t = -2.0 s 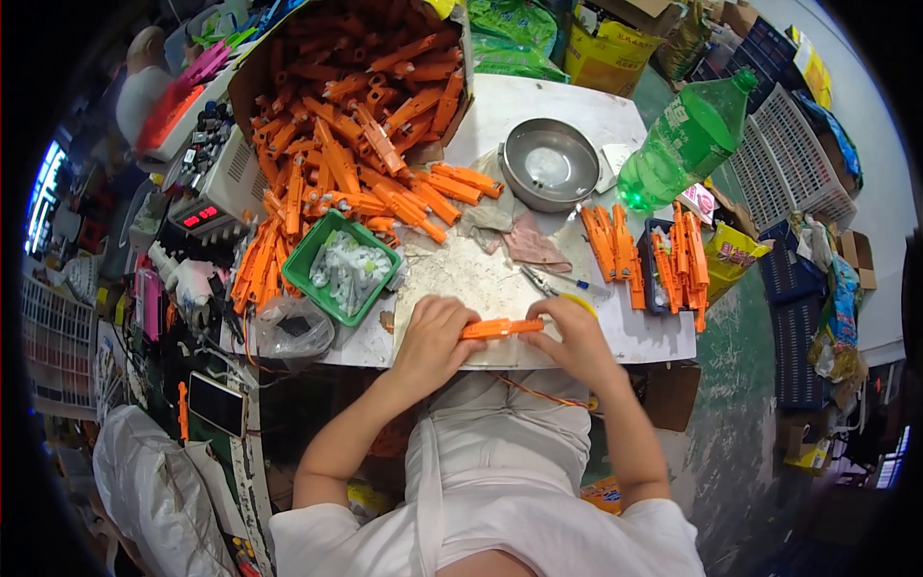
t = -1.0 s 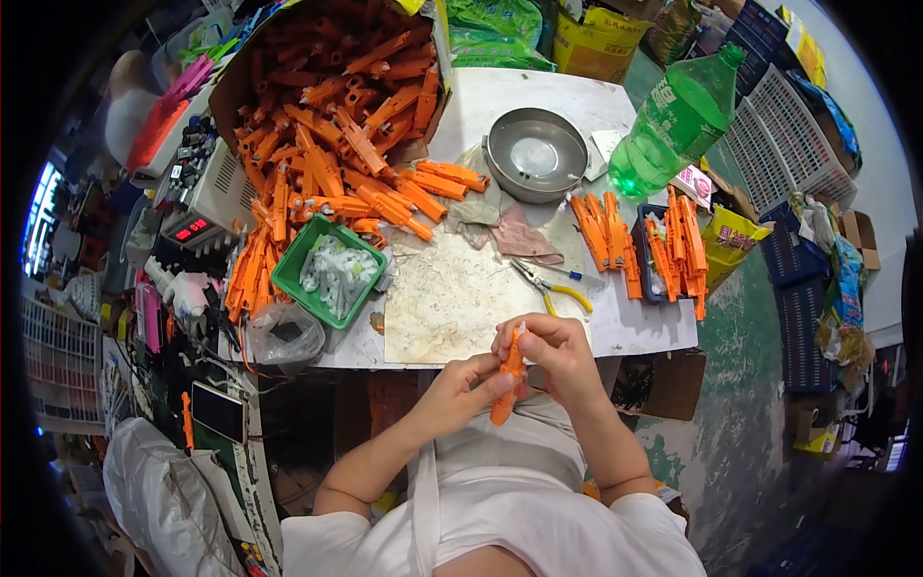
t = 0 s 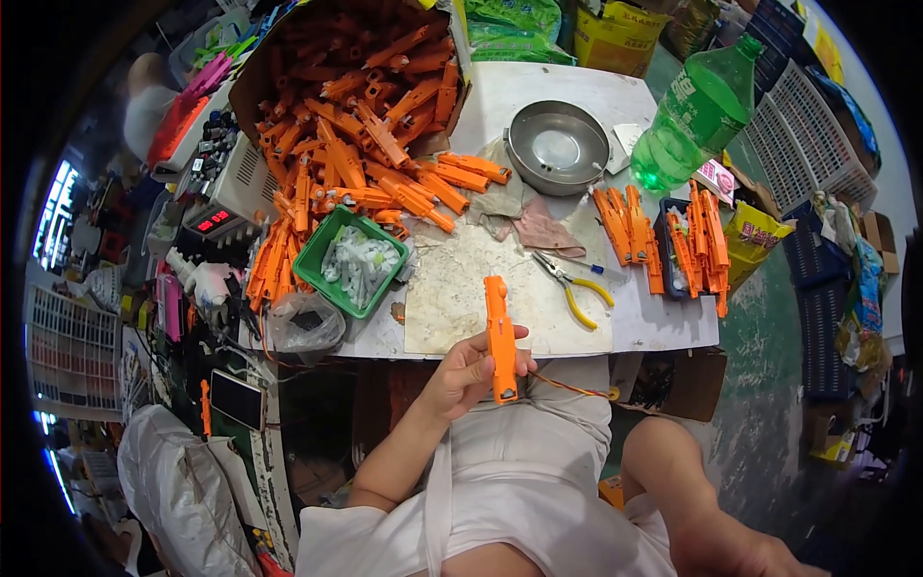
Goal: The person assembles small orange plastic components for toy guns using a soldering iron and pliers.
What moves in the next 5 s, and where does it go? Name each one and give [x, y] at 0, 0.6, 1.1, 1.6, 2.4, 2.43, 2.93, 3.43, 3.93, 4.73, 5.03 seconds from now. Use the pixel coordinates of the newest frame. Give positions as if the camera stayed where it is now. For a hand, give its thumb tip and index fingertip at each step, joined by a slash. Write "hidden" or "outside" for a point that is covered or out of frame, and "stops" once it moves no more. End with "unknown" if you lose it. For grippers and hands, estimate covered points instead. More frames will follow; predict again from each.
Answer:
orange plastic toy gun mechanism: [500, 339] [464, 325] [455, 301] [480, 313] [504, 290] [511, 280] [572, 212] stops
orange power lead with yellow connector: [574, 389] [574, 389] [574, 389] [584, 407] [577, 380] [577, 379] [572, 362] stops
left hand: [488, 365]/[520, 331] [473, 331]/[468, 313] [449, 322]/[468, 299] [467, 334]/[492, 309] [499, 320]/[483, 289] [495, 316]/[473, 284] [494, 311]/[491, 289] [495, 312]/[498, 299] stops

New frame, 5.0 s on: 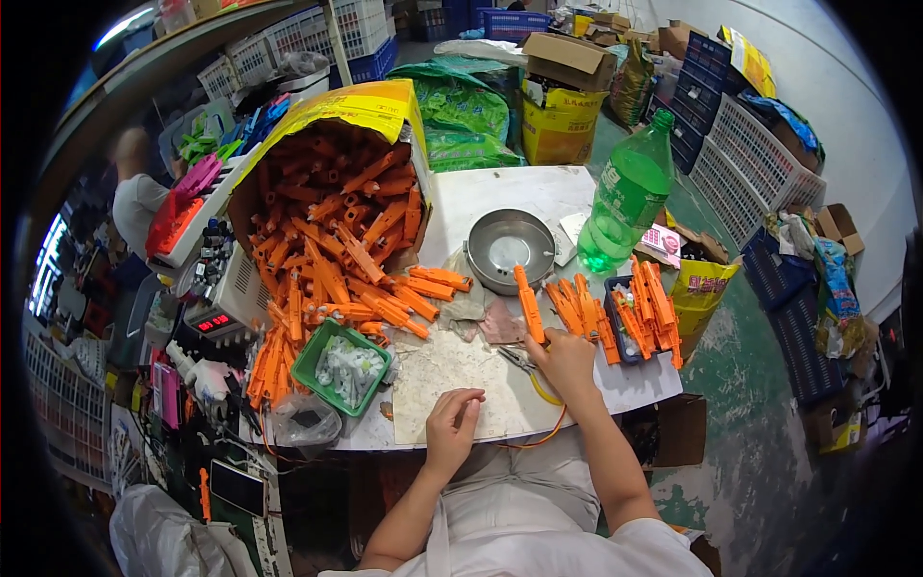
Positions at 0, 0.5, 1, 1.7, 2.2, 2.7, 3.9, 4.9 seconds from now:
orange plastic toy gun mechanism: [529, 306] [530, 306] [469, 340] [461, 381] [464, 384] [465, 386] [474, 406] [473, 407]
small screwdriver with blue and clear handle: [541, 351] [541, 351] [541, 351] [541, 351] [541, 351] [541, 351] [530, 381] [529, 411]
left hand: [473, 403]/[477, 396] [474, 403]/[478, 395] [467, 366]/[469, 343] [469, 395]/[467, 371] [473, 398]/[466, 377] [473, 400]/[466, 378] [475, 423]/[479, 398] [475, 423]/[473, 391]

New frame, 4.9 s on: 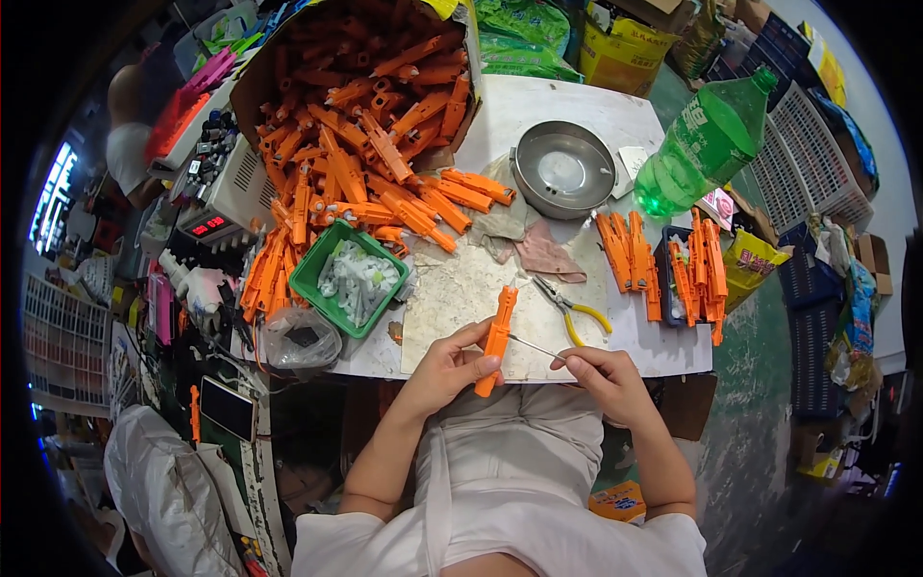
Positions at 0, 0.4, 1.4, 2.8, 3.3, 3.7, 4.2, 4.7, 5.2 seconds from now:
orange plastic toy gun mechanism: [496, 340] [499, 343] [527, 352] [486, 322] [488, 323] [488, 324] [484, 332] [489, 334] [492, 340]
small screwdriver with blue and clear handle: [560, 358] [561, 364] [564, 306] [558, 333] [559, 341] [557, 342] [546, 350] [550, 349] [555, 354]
left hand: [497, 361]/[498, 321] [499, 368]/[502, 326] [518, 362]/[531, 334] [468, 334]/[485, 302] [476, 337]/[488, 308] [475, 339]/[485, 309] [486, 338]/[492, 309] [493, 341]/[493, 306] [498, 349]/[501, 314]
right hand: [566, 361]/[553, 367] [561, 374]/[553, 372] [554, 325]/[557, 304] [566, 349]/[557, 328] [561, 357]/[558, 338] [561, 356]/[554, 335] [553, 360]/[545, 342] [556, 359]/[546, 349] [555, 359]/[542, 353]

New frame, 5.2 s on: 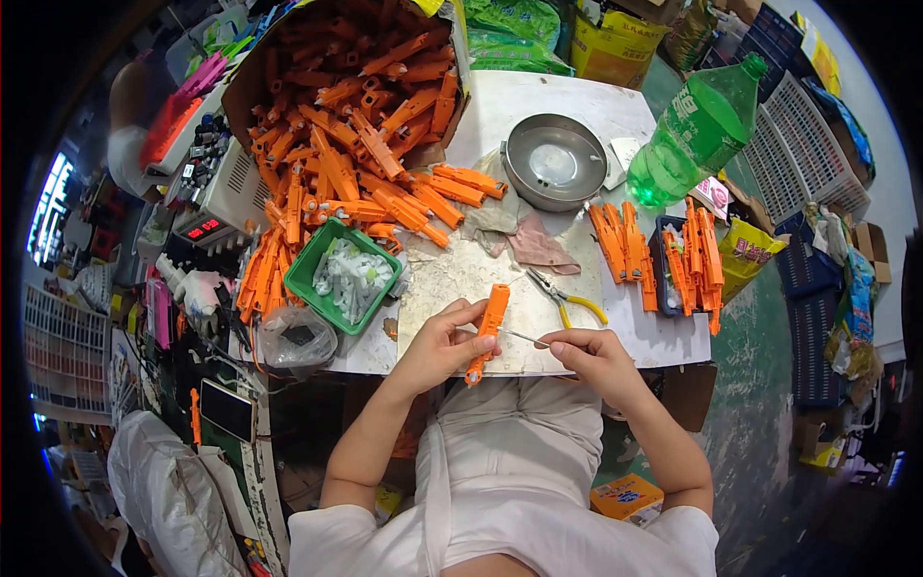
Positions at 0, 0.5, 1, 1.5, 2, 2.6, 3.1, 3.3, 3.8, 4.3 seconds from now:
orange plastic toy gun mechanism: [487, 333] [482, 319] [483, 318] [490, 323] [487, 311] [472, 308] [465, 317] [473, 334] [478, 338] [478, 340]
small screwdriver with blue and clear handle: [551, 346] [543, 350] [542, 357] [542, 362] [541, 363] [560, 304] [548, 275] stops
left hand: [493, 342]/[496, 307] [487, 326]/[485, 293] [487, 322]/[486, 289] [494, 327]/[491, 298] [489, 316]/[488, 286] [468, 309]/[470, 286] [445, 333]/[425, 298] [421, 360]/[400, 322] [437, 352]/[436, 318] [440, 361]/[438, 343]
right hand: [551, 351]/[538, 345] [547, 362]/[536, 345] [546, 367]/[535, 355] [547, 377]/[535, 359] [544, 372]/[535, 358] [557, 339]/[547, 318] [480, 345]/[478, 311] [494, 351]/[488, 320] [508, 334]/[512, 314] [506, 346]/[511, 331]

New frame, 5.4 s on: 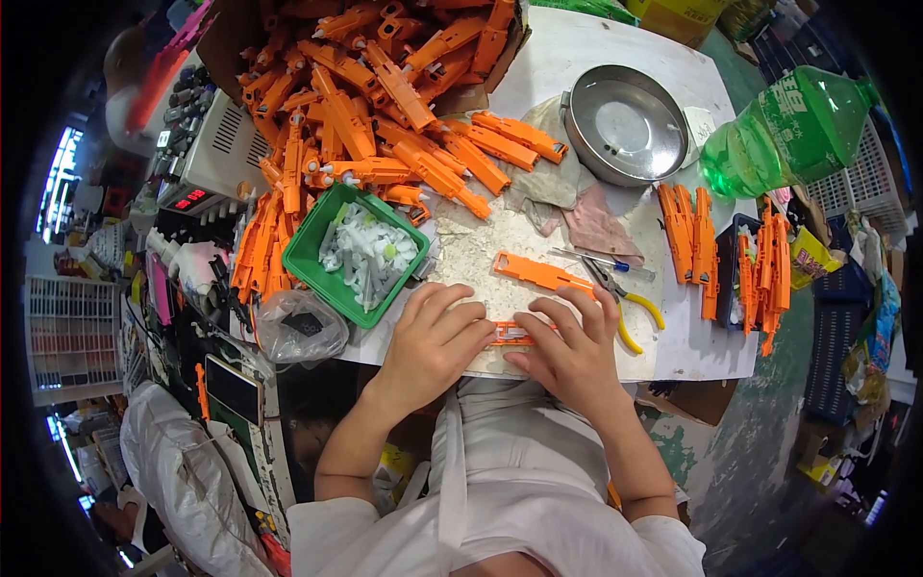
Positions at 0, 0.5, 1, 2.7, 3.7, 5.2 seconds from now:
left hand: [481, 342]/[484, 326] [481, 338]/[487, 317] [488, 331]/[487, 318] [744, 239]/[742, 224] [336, 260]/[329, 251] [515, 400]/[520, 397]
right hand: [514, 353]/[523, 325] [503, 349]/[509, 321] [499, 351]/[510, 324] [655, 404]/[649, 405] [586, 381]/[587, 382] [558, 392]/[552, 385]

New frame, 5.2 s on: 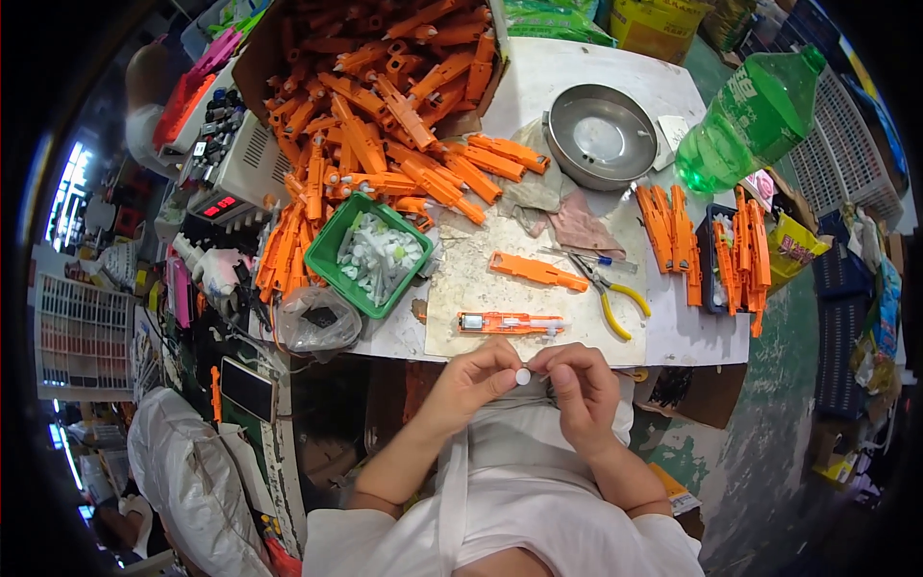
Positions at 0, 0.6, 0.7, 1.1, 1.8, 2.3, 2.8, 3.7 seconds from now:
orange plastic toy gun mechanism: [511, 323] [511, 323] [511, 323] [511, 323] [482, 324] [487, 326] [485, 327] [498, 323]
left hand: [512, 380]/[517, 380] [525, 381]/[540, 381] [527, 381]/[538, 386] [525, 384]/[531, 394] [463, 333]/[461, 311] [472, 336]/[471, 313] [471, 338]/[471, 316] [466, 338]/[462, 313]
right hand: [550, 369]/[546, 364] [545, 369]/[544, 366] [544, 370]/[543, 367] [537, 382]/[536, 371] [498, 331]/[506, 319] [494, 326]/[496, 315] [496, 330]/[496, 315] [499, 338]/[498, 307]

